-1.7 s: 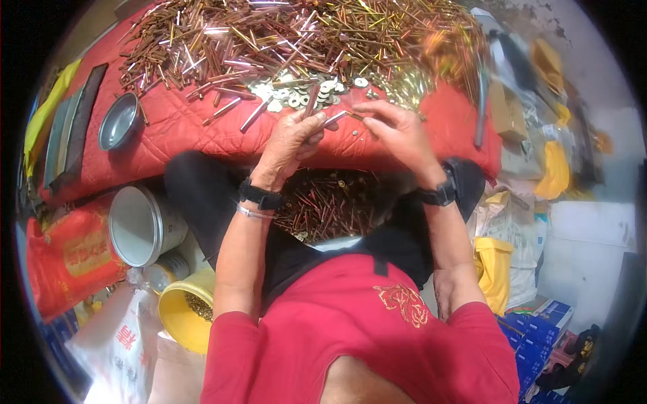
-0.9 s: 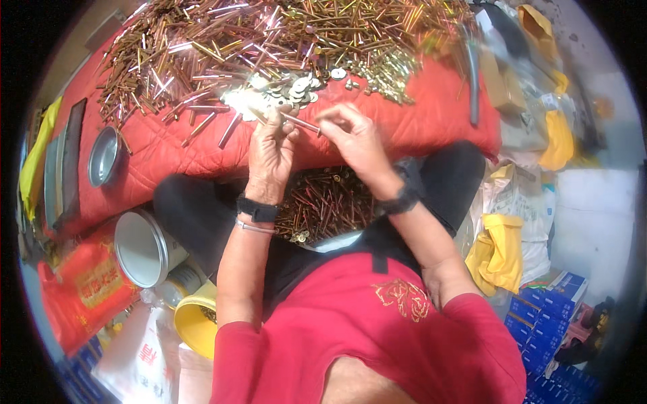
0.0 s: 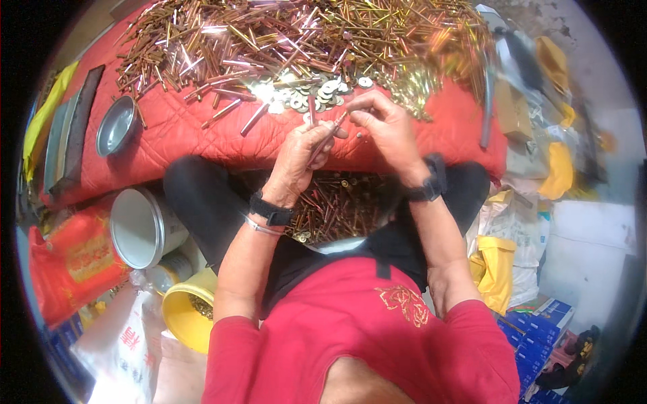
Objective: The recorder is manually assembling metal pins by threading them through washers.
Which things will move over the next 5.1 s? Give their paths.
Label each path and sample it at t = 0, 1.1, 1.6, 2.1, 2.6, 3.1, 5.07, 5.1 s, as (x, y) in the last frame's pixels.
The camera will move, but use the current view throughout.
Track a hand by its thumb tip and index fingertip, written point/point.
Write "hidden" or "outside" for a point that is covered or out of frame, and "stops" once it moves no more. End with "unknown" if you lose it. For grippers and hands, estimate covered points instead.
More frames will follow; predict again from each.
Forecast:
copper-coloured metal sleeve: (328, 138) (333, 154) (346, 144) (344, 144) (342, 147) (343, 149) hidden hidden
copper-coloured metal sleeve: (312, 112) (336, 122) (335, 119) (335, 119) (334, 119) (334, 122) (293, 96) (292, 96)
copper-coloured metal sleeve: (254, 118) (254, 118) (254, 118) (254, 118) (254, 118) (254, 118) (304, 116) (303, 115)
brass bolt pin: (330, 134) (340, 151) (353, 139) (348, 141) (346, 144) (346, 148) hidden hidden
left hand: (328, 124)/(341, 135) (344, 136)/(350, 152) (349, 135)/(351, 151) (348, 137)/(349, 152) (348, 139)/(350, 153) (345, 139)/(347, 154) (302, 103)/(313, 108) (301, 102)/(311, 108)
right hand: (355, 113)/(350, 109) (371, 134)/(368, 132) (371, 124)/(365, 123) (364, 121)/(360, 95) (361, 126)/(359, 100) (354, 136)/(352, 109) (372, 114)/(372, 102) (379, 116)/(379, 102)

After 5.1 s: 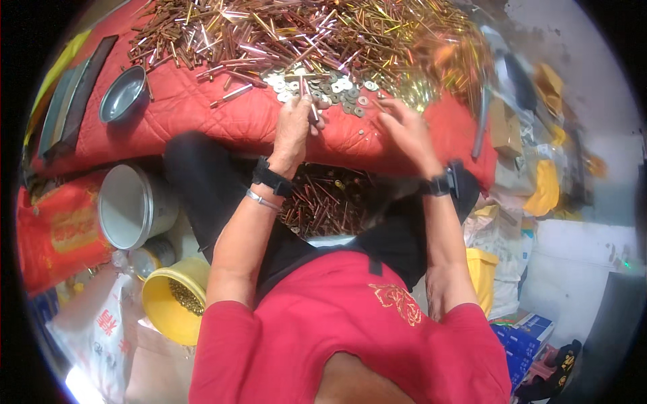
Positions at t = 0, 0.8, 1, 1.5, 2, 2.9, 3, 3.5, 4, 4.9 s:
copper-coloured metal sleeve: (301, 88) (305, 94) (306, 97) (304, 99) (307, 99) (336, 110) (337, 110) (345, 117) stops
copper-coloured metal sleeve: (311, 105) (327, 109) (327, 106) (335, 111) (327, 110) (352, 125) (353, 127) (360, 136) (355, 138) (353, 137)
brass bolt pin: (380, 105) (370, 116) (368, 119) (344, 118) (324, 112) (360, 122) (361, 123) (368, 133) (360, 135) (359, 134)
left hand: (309, 94)/(318, 101) (321, 102)/(327, 101) (321, 102)/(323, 103) (321, 104)/(323, 104) (319, 104)/(330, 108) (349, 124)/(353, 134) (350, 124)/(353, 135) (355, 135)/(356, 146) (356, 130)/(355, 141) (353, 129)/(354, 139)
right hand: (381, 116)/(381, 104) (367, 106)/(370, 106) (376, 121)/(369, 111) (356, 128)/(355, 122) (383, 94)/(389, 90) (374, 115)/(368, 109) (373, 118)/(368, 114) (381, 127)/(379, 130) (373, 116)/(371, 96) (374, 118)/(379, 94)

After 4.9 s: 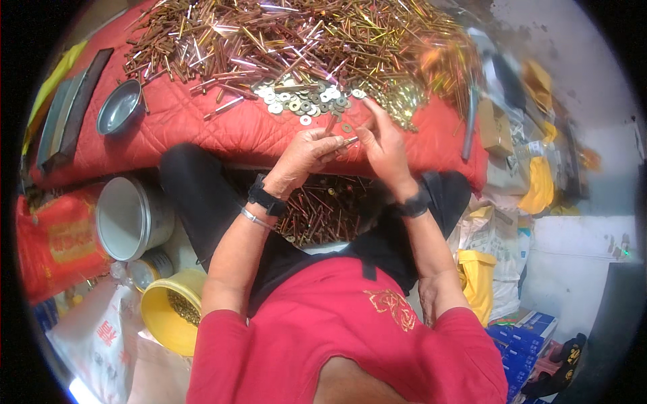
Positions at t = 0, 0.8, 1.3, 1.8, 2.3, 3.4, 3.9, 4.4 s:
copper-coloured metal sleeve: (330, 125) (353, 148) (349, 143) (311, 120) (310, 111) (332, 135) (329, 132) (315, 122)
copper-coloured metal sleeve: (341, 145) (364, 173) hidden hidden hidden hidden hidden hidden
brass bolt pin: (347, 142) (366, 174) hidden hidden hidden hidden hidden hidden
brass bolt pin: hidden hidden hidden (349, 128) (343, 120) (352, 136) (329, 132) (317, 121)
left hand: (342, 138)/(342, 147) (354, 175)/(354, 180) (337, 142)/(341, 134) (315, 111)/(320, 120) (309, 113)/(316, 112) (334, 141)/(340, 141) (339, 133)/(343, 139) (314, 119)/(323, 121)
right hand: (361, 126)/(365, 102) (364, 121)/(360, 103) (375, 79)/(372, 72) (356, 133)/(353, 128) (350, 120)/(341, 117) (363, 143)/(354, 134) (346, 118)/(343, 117) (371, 104)/(373, 102)

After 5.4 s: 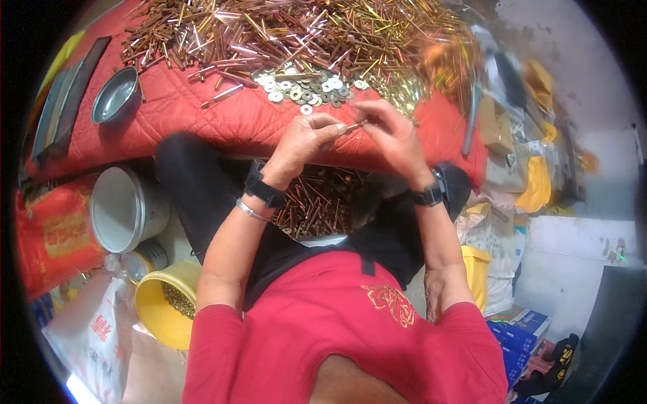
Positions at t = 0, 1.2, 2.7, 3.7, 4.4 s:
bronze-coloured metal sleeve: (296, 77) (296, 77) (296, 77) (294, 77) (310, 107)
brass bolt pin: hidden hidden hidden (382, 97) (337, 126)
left hand: (344, 127)/(345, 133) (342, 126)/(343, 131) (338, 126)/(336, 134) (295, 87)/(296, 75) (313, 111)/(314, 104)
right hand: (364, 125)/(359, 107) (364, 105)/(368, 82) (352, 116)/(353, 94) (389, 99)/(391, 95) (347, 126)/(345, 123)

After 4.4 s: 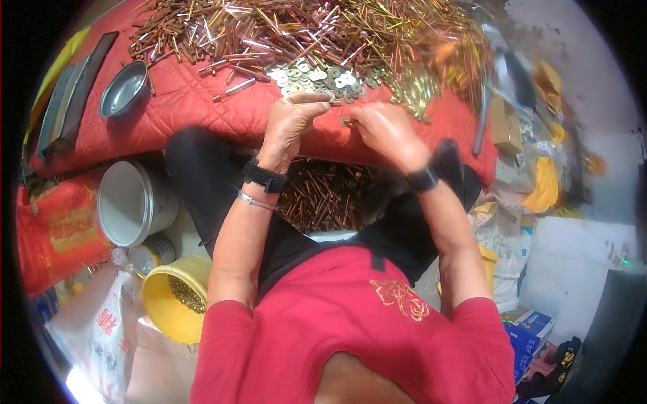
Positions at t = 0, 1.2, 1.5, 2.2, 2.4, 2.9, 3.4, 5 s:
bronze-coloured metal sleeve: (323, 102) (339, 108) (347, 111) (351, 120) (336, 105) (313, 98) (351, 108) (355, 120)
brass bolt pin: (349, 121) (371, 102) (369, 106) (364, 127) (337, 110) (311, 96) (355, 106) (360, 118)
flat metal washer: (345, 121) hidden hidden (373, 130) (351, 117) (305, 127) hidden hidden
left hand: (326, 106)/(327, 100) (347, 119)/(347, 118) (347, 122)/(350, 112) (340, 123)/(340, 111) (327, 102)/(325, 94) (306, 92)/(320, 93) (345, 114)/(345, 112) (352, 119)/(351, 123)
right hand: (360, 121)/(357, 119) (380, 111)/(375, 96) (379, 115)/(373, 98) (380, 138)/(369, 128) (359, 120)/(354, 110) (390, 104)/(391, 100) (368, 106)/(367, 98) (371, 106)/(370, 83)

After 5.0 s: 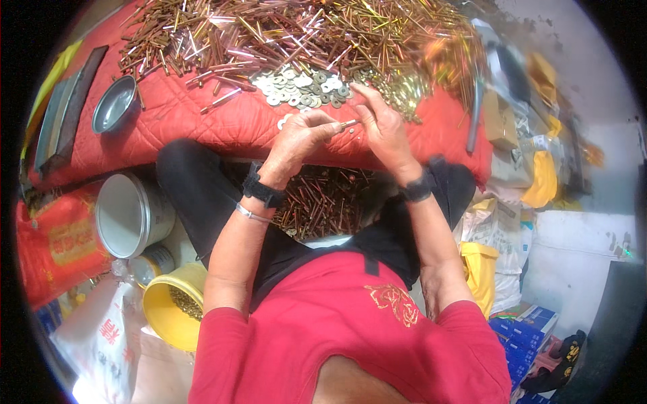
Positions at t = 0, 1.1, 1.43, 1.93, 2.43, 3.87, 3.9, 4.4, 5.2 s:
bronze-coloured metal sleeve: (342, 125) (338, 129) (334, 130) (341, 142) hidden hidden hidden hidden hidden
copper-coloured metal sleeve: (220, 101) (220, 101) (220, 101) (220, 101) (233, 100) (272, 114) (275, 114) (293, 115) (315, 120)
brass bolt pin: (348, 123) (345, 126) (340, 126) (344, 142) hidden hidden hidden hidden hidden
brass bolt pin: hidden hidden hidden hidden hidden (317, 106) (317, 105) (328, 110) (317, 124)
left hand: (339, 125)/(338, 128) (338, 128)/(338, 133) (329, 132)/(330, 137) (329, 136)/(330, 141) (237, 104)/(231, 95) (272, 110)/(273, 106) (274, 110)/(275, 106) (286, 112)/(288, 114) (302, 106)/(310, 116)
right hand: (358, 110)/(356, 86) (356, 114)/(359, 89) (351, 120)/(351, 97) (349, 110)/(345, 100) (370, 67)/(372, 61) (324, 112)/(321, 110) (323, 108)/(321, 107) (335, 114)/(324, 105) (346, 88)/(343, 82)

